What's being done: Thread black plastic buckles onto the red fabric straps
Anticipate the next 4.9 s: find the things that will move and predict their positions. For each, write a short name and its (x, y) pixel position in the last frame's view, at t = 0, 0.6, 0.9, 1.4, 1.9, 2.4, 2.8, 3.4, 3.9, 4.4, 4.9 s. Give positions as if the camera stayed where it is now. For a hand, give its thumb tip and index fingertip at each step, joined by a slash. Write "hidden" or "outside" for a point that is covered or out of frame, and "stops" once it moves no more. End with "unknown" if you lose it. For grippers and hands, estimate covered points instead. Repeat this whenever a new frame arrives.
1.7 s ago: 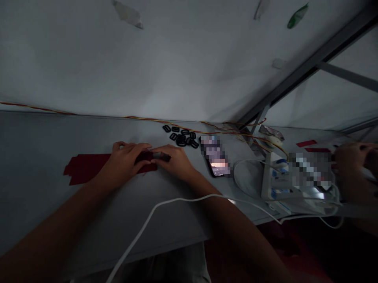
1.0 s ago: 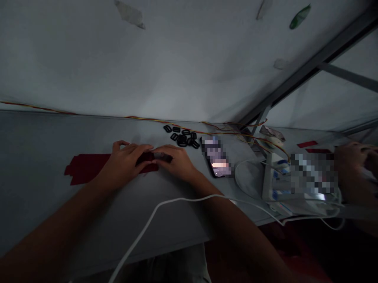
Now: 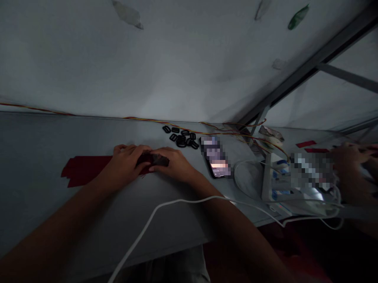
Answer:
bundle of red fabric straps: (103, 167) (102, 165) (102, 162) (103, 166) (103, 166) (101, 167) (101, 167) (103, 167) (107, 165) (106, 165) (110, 163)
left hand: (146, 160)/(150, 151) (141, 158)/(147, 151) (141, 156)/(146, 149) (143, 159)/(148, 149) (145, 165)/(150, 148) (147, 166)/(148, 150) (151, 165)/(150, 152) (149, 162)/(146, 153) (150, 162)/(150, 153) (149, 164)/(150, 154) (148, 162)/(156, 157)
right hand: (148, 170)/(147, 155) (149, 175)/(147, 155) (151, 170)/(147, 156) (150, 168)/(148, 151) (151, 166)/(148, 154) (149, 168)/(147, 154) (149, 168)/(148, 155) (148, 161)/(150, 156) (149, 160)/(151, 153) (147, 163)/(150, 155) (145, 164)/(148, 151)

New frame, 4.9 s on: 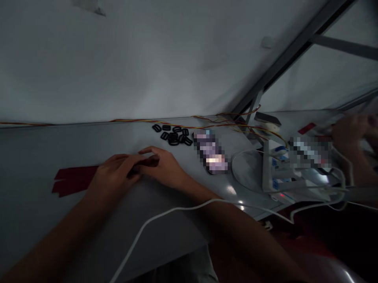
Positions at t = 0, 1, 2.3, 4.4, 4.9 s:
bundle of red fabric straps: (92, 175) (83, 179) (89, 172) (122, 169) (88, 180)
left hand: (137, 167)/(145, 160) (140, 169)/(139, 155) (138, 168)/(144, 161) unknown
right hand: (133, 170)/(137, 155) (136, 163)/(134, 153) (131, 171)/(136, 148) (134, 170)/(137, 164) (127, 170)/(132, 170)

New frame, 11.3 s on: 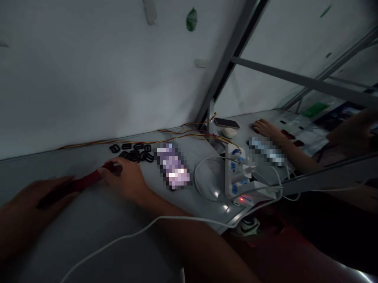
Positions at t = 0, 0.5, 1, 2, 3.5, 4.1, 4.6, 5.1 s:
bundle of red fabric straps: (56, 194) (18, 221) (24, 219) (18, 223) (20, 219) (16, 221) (14, 222) (17, 221)
small dark lighter: (116, 168) (104, 186) hidden hidden (187, 163) stops
right hand: (103, 167)/(103, 167) (76, 200)/(85, 188) (171, 143)/(173, 141) (180, 155)/(179, 157) (178, 171)/(177, 151) (177, 166)/(177, 153) stops

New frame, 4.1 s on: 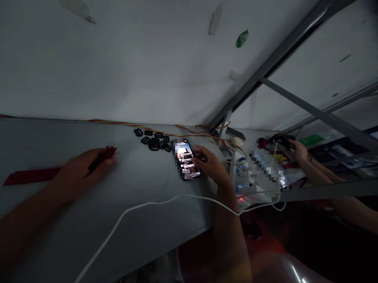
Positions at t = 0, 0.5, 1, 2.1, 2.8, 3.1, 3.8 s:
left hand: (113, 160)/(112, 155) (107, 153)/(110, 160) (110, 159)/(110, 158) (118, 168)/(113, 157) stops

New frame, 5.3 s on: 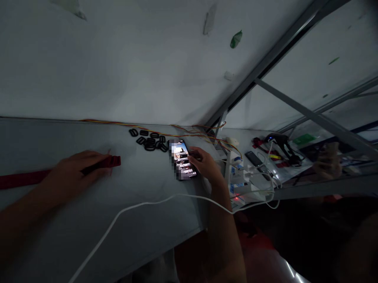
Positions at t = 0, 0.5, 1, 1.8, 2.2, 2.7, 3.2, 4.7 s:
right hand: (188, 157)/(187, 150) (188, 157)/(187, 150) (188, 157)/(187, 150) (187, 171)/(186, 148) (186, 175)/(186, 149) (186, 172)/(186, 148) (185, 173)/(186, 147) (186, 155)/(186, 146)

